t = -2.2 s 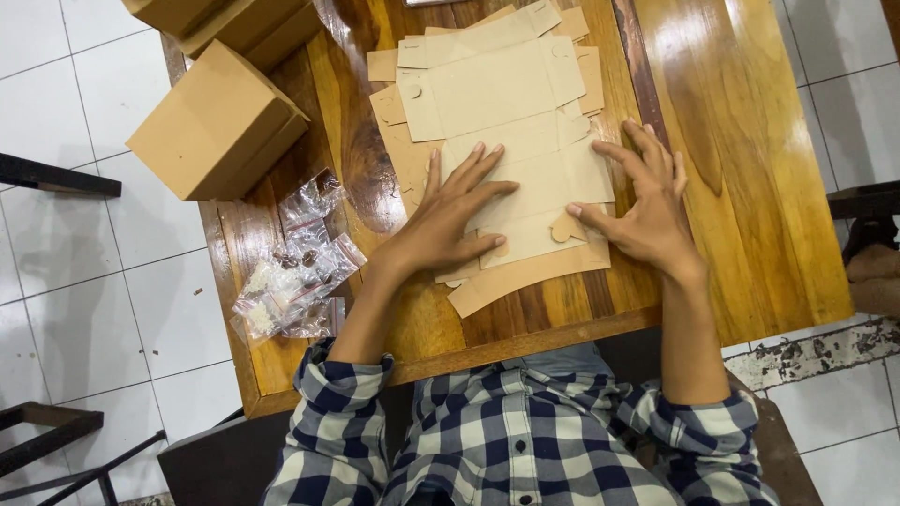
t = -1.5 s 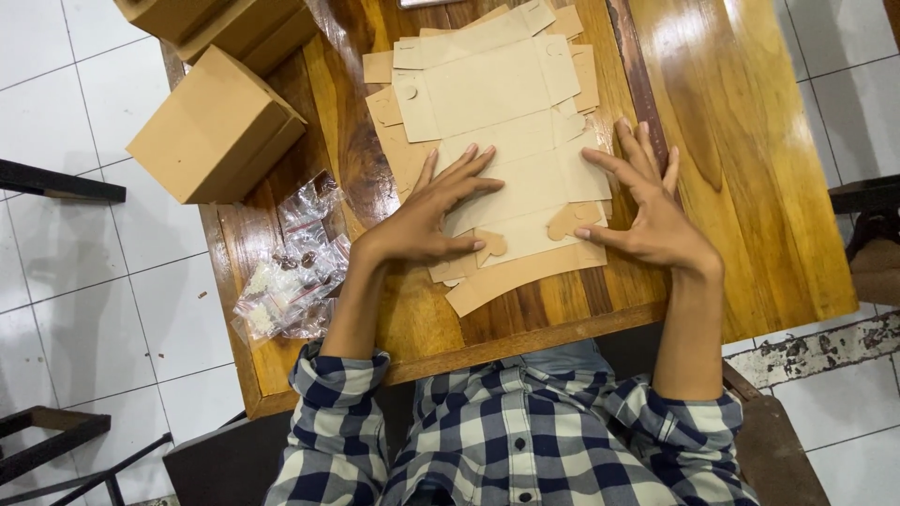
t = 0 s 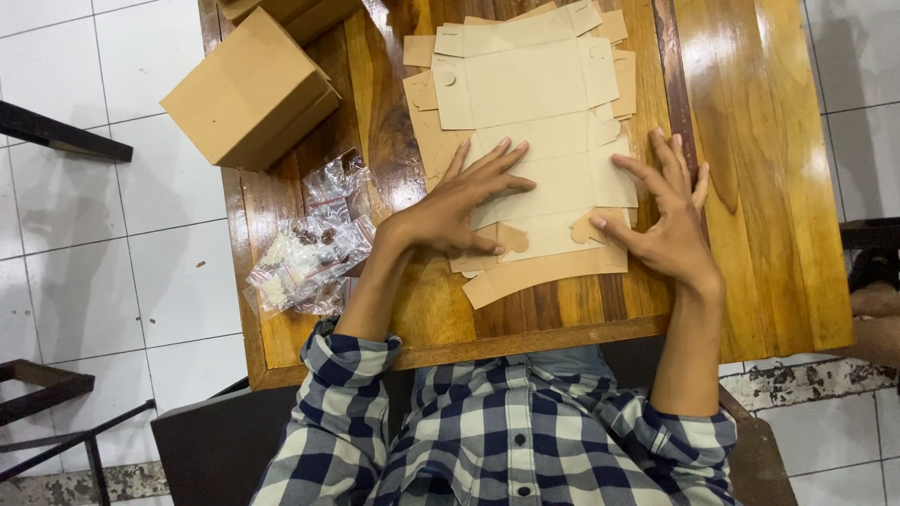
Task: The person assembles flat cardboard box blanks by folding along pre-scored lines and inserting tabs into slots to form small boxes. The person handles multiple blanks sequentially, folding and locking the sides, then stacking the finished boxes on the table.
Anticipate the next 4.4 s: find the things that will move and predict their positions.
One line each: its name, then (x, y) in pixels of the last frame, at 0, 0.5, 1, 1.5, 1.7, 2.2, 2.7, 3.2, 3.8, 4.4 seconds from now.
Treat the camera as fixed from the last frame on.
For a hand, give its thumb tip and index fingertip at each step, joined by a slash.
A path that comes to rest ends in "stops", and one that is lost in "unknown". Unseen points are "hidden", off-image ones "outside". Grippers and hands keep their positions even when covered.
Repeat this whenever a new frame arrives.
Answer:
flat die-cut cardboard box blank: (532, 138) (530, 138) (532, 143) (532, 142) (528, 138) (532, 129) (534, 110) (533, 105) stops
left hand: (501, 257)/(535, 190) (503, 262)/(539, 193) (494, 249)/(520, 230) (489, 245)/(500, 226) (496, 221)/(490, 206) (501, 214)/(486, 209) (483, 182)/(475, 176) (519, 189)/(500, 183) (560, 223)/(557, 164) (509, 178)/(516, 154)
right hand: (588, 225)/(611, 165) (586, 225)/(605, 171) (608, 238)/(590, 214) (602, 224)/(607, 212) (596, 208)/(613, 204) (609, 200)/(625, 202) (595, 187)/(606, 176) (597, 169)/(618, 176) (589, 163)/(587, 148) (590, 158)/(590, 130)

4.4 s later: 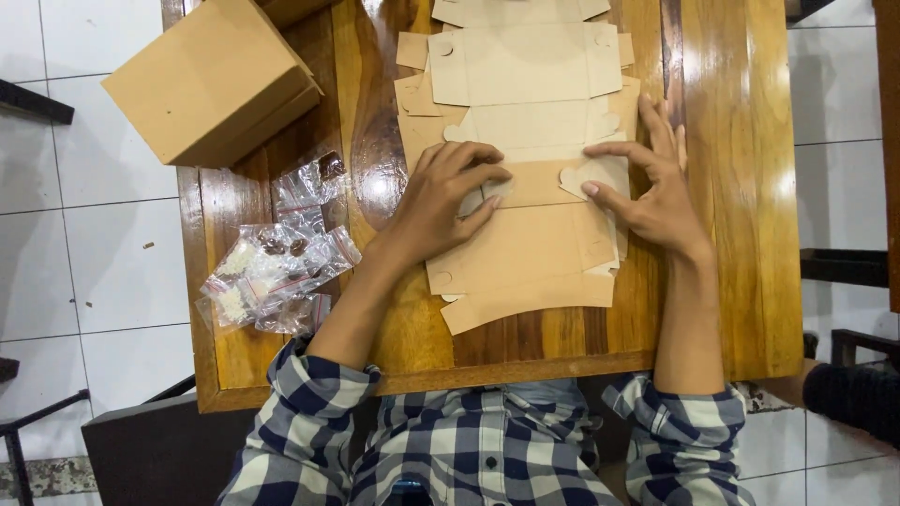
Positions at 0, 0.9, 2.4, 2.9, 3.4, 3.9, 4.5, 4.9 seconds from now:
left hand: (499, 201)/(509, 178) (476, 190)/(485, 150) (486, 204)/(489, 156) (486, 179)/(485, 151) (486, 197)/(488, 156) (483, 168)/(480, 148) (500, 211)/(483, 165) (505, 216)/(500, 203)
right hand: (584, 189)/(586, 159) (587, 164)/(591, 158) (589, 190)/(596, 164) (587, 189)/(595, 164) (588, 190)/(595, 164) (587, 187)/(595, 162) (576, 204)/(594, 162) (613, 175)/(614, 156)

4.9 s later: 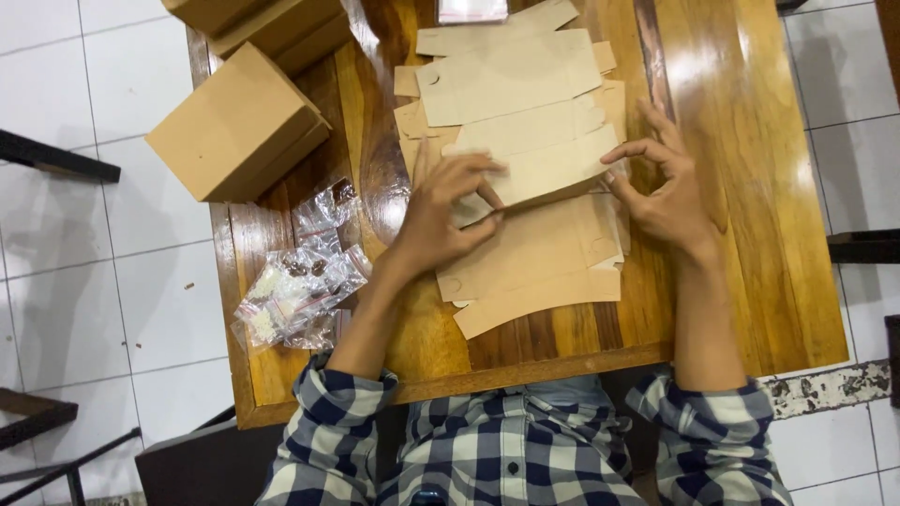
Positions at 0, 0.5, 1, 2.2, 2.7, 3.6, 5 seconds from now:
flat die-cut cardboard box blank: (522, 129) (519, 210) (520, 231) (468, 235) (474, 221) stops
left hand: (506, 221)/(500, 209) (590, 330)/(602, 302) (531, 257)/(538, 213) (486, 203)/(494, 150) (519, 266)/(502, 165) (517, 264)/(502, 152) (517, 264)/(501, 153)
right hand: (609, 174)/(606, 155) (624, 219)/(624, 220) (618, 204)/(617, 199) (535, 235)/(518, 214) (505, 238)/(493, 191) (519, 173)/(525, 96) (524, 163)/(540, 104)

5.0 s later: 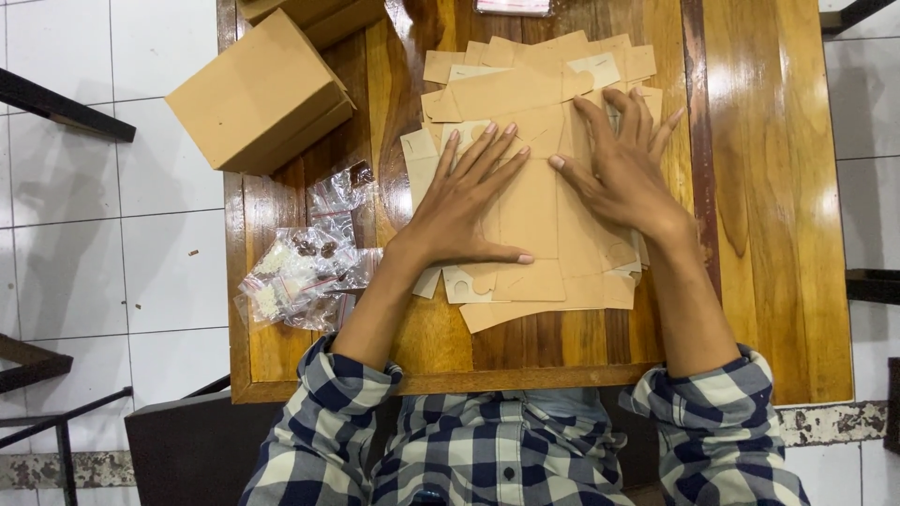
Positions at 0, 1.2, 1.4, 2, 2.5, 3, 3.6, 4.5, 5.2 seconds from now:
flat die-cut cardboard box blank: (498, 211) (496, 210) (496, 210) (497, 210) (493, 220) (488, 220) (470, 214) (514, 209) (513, 209)
left hand: (533, 264)/(529, 148) (532, 263)/(529, 148) (519, 192)/(496, 121) (495, 179)/(471, 144) (488, 173)/(471, 142) (483, 163)/(469, 142) (454, 142)/(483, 139) (461, 149)/(463, 122) (437, 153)/(398, 120)
right hand: (552, 161)/(575, 102) (547, 204)/(578, 105) (550, 176)/(575, 110) (553, 212)/(584, 110) (549, 251)/(580, 107) (535, 263)/(541, 128) (518, 190)/(518, 155) (666, 89)/(652, 72) (528, 164)/(511, 155)

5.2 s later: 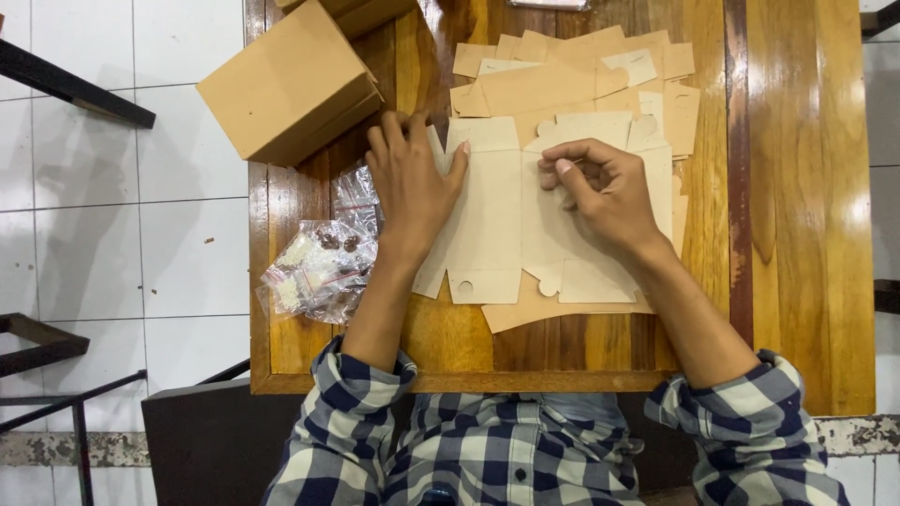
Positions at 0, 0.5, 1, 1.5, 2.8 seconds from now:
flat die-cut cardboard box blank: (539, 211) (539, 210) (550, 210) (579, 204) (576, 209)
left hand: (462, 151)/(424, 116) (481, 131)/(447, 151) (435, 111)/(457, 84) (566, 208)/(578, 139) (534, 201)/(526, 130)
right hand: (558, 165)/(541, 156) (557, 165)/(540, 159) (559, 170)/(542, 163) (550, 176)/(547, 180) (548, 175)/(557, 116)

